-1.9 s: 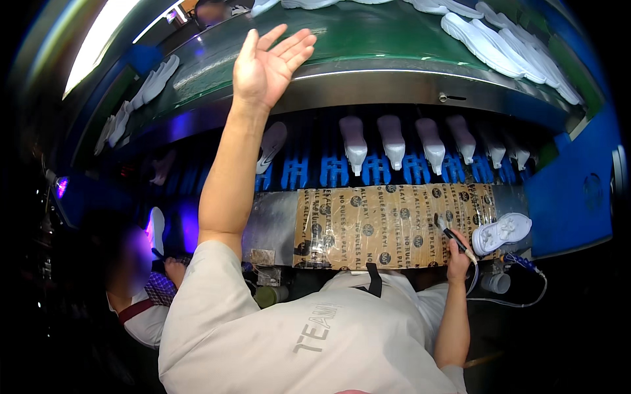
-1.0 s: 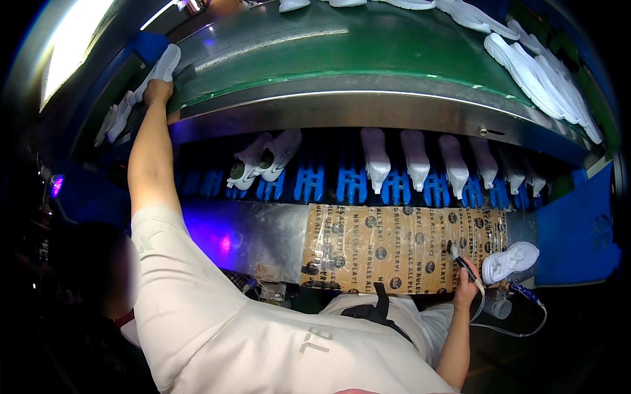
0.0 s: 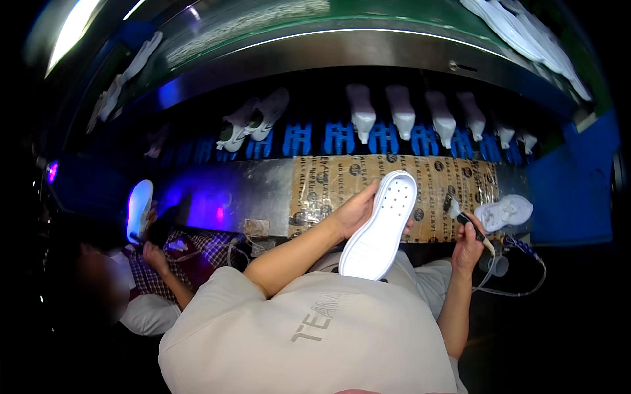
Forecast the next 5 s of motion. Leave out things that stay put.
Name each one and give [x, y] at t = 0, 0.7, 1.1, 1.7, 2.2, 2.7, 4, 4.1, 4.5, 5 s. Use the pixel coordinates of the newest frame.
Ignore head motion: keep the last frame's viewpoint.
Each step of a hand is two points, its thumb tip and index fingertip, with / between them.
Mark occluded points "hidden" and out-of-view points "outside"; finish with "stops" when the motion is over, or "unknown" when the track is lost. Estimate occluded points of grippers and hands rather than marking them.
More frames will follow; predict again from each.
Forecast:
glue brush with hose: [467, 223] [444, 201] [418, 225] [429, 243] [450, 248] [459, 241] [456, 212] [454, 210] [454, 211] [456, 218]
white shoe sole: [380, 225] [391, 195] [386, 170] [410, 148] [424, 198] [403, 193] [358, 180] [337, 112] outside outside
left hand: [374, 176]/[406, 191] [383, 151]/[409, 157] [385, 130]/[423, 144] [426, 98]/[460, 134] [479, 175]/[457, 182] [461, 178]/[441, 183] [332, 168]/[380, 177] [284, 83]/[363, 92] outside [164, 55]/[150, 54]
right hand: [467, 222]/[467, 212] [427, 203]/[431, 185] [406, 227]/[407, 209] [413, 251]/[411, 231] [430, 251]/[429, 232] [442, 244]/[442, 224] [451, 212]/[453, 202] [452, 213]/[453, 203] [451, 214]/[453, 204] [449, 217]/[450, 208]

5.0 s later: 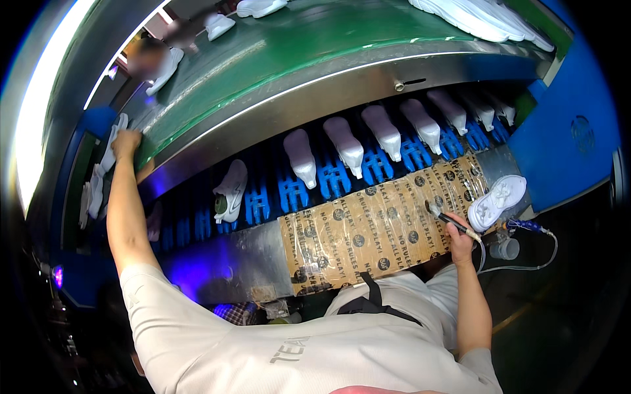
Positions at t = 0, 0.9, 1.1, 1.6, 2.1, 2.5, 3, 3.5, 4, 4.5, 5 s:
glue brush with hose: [454, 223] [451, 219] [451, 219] [461, 228] [410, 238] [416, 239] [415, 260] [425, 255] [448, 247] [466, 243] [441, 257]
white shoe sole: [112, 146] [146, 134] [214, 143] [368, 261] [378, 237] [368, 222] [355, 182] [383, 216] [349, 215] [342, 208] [168, 60]
left hand: [132, 133]/[118, 134] [133, 163]/[114, 163] [143, 202]/[144, 171] [344, 222]/[387, 223] [354, 204]/[381, 199] [340, 191]/[383, 184] [332, 149]/[391, 149] [432, 181]/[415, 194] [412, 189]/[389, 199] [349, 162]/[365, 175] [137, 91]/[135, 100]
right hand: [446, 224]/[446, 215] [447, 222]/[446, 213] [448, 222]/[447, 211] [454, 230]/[452, 219] [405, 244]/[399, 226] [402, 251]/[396, 234] [402, 278]/[392, 266] [410, 270]/[403, 256] [432, 261]/[424, 247] [451, 252]/[448, 235] [434, 266]/[431, 250]

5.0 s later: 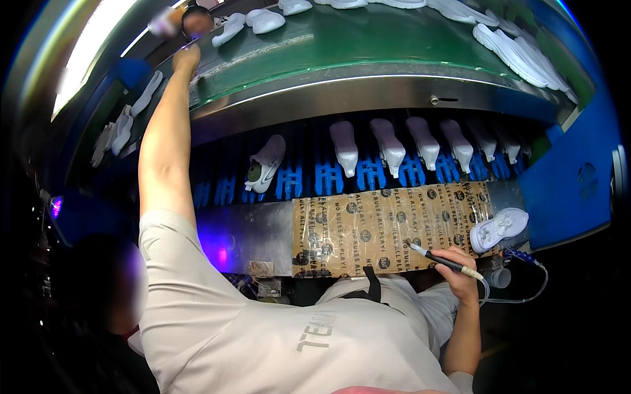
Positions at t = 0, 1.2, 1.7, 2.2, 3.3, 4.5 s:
glue brush with hose: [444, 261] [422, 263] [429, 261] [448, 251] [475, 272] [411, 276]
white shoe sole: [147, 93] [166, 71] [274, 14] [287, 2] [429, 278] [381, 222]
left hand: [198, 45]/[192, 53] [162, 83]/[153, 78] [239, 30]/[227, 27] outside [394, 230]/[431, 245] [348, 175]/[394, 173]
right hand: [435, 268]/[436, 253] [414, 270]/[412, 255] [419, 267]/[419, 252] [439, 254]/[440, 238] [473, 274]/[470, 263] [401, 280]/[394, 268]

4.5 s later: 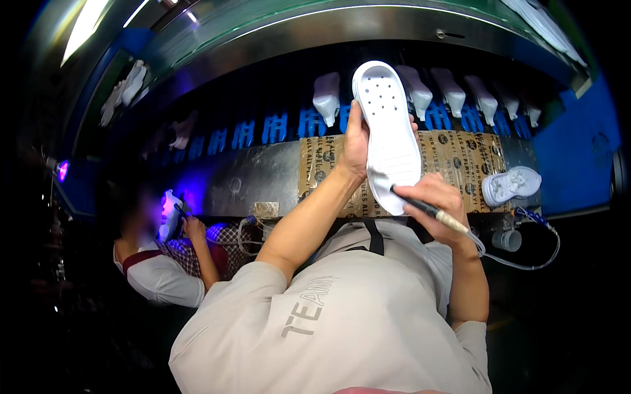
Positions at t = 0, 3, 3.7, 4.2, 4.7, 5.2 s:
glue brush with hose: [422, 206] [474, 183] [410, 176] [416, 191] [423, 201] [445, 193]
white shoe sole: hidden [264, 101] [387, 182] [379, 142] [423, 119] [423, 155]
left hand: [353, 100]/[401, 101] [218, 75]/[261, 46] [366, 133]/[398, 137] [356, 96]/[400, 104] [418, 58]/[449, 86] [477, 129]/[455, 139]
right hand: [410, 210]/[403, 194] [470, 184]/[467, 172] [400, 176]/[400, 157] [401, 195]/[396, 176] [411, 214]/[405, 196] [435, 201]/[432, 181]

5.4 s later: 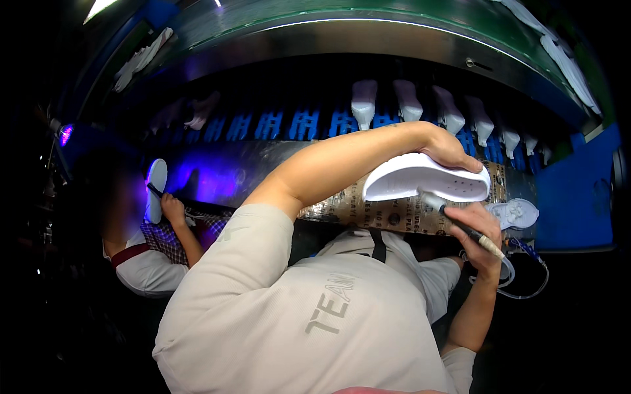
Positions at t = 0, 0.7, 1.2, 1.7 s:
glue brush with hose: [463, 226] [472, 227] [484, 237] [503, 286]
white shoe sole: [427, 179] [388, 169] outside outside
left hand: [483, 171]/[459, 170] [450, 151]/[425, 154] outside [448, 175]/[458, 171]
right hand: [450, 231]/[449, 212] [457, 233]/[456, 216] [476, 241]/[482, 223] [505, 276]/[506, 276]

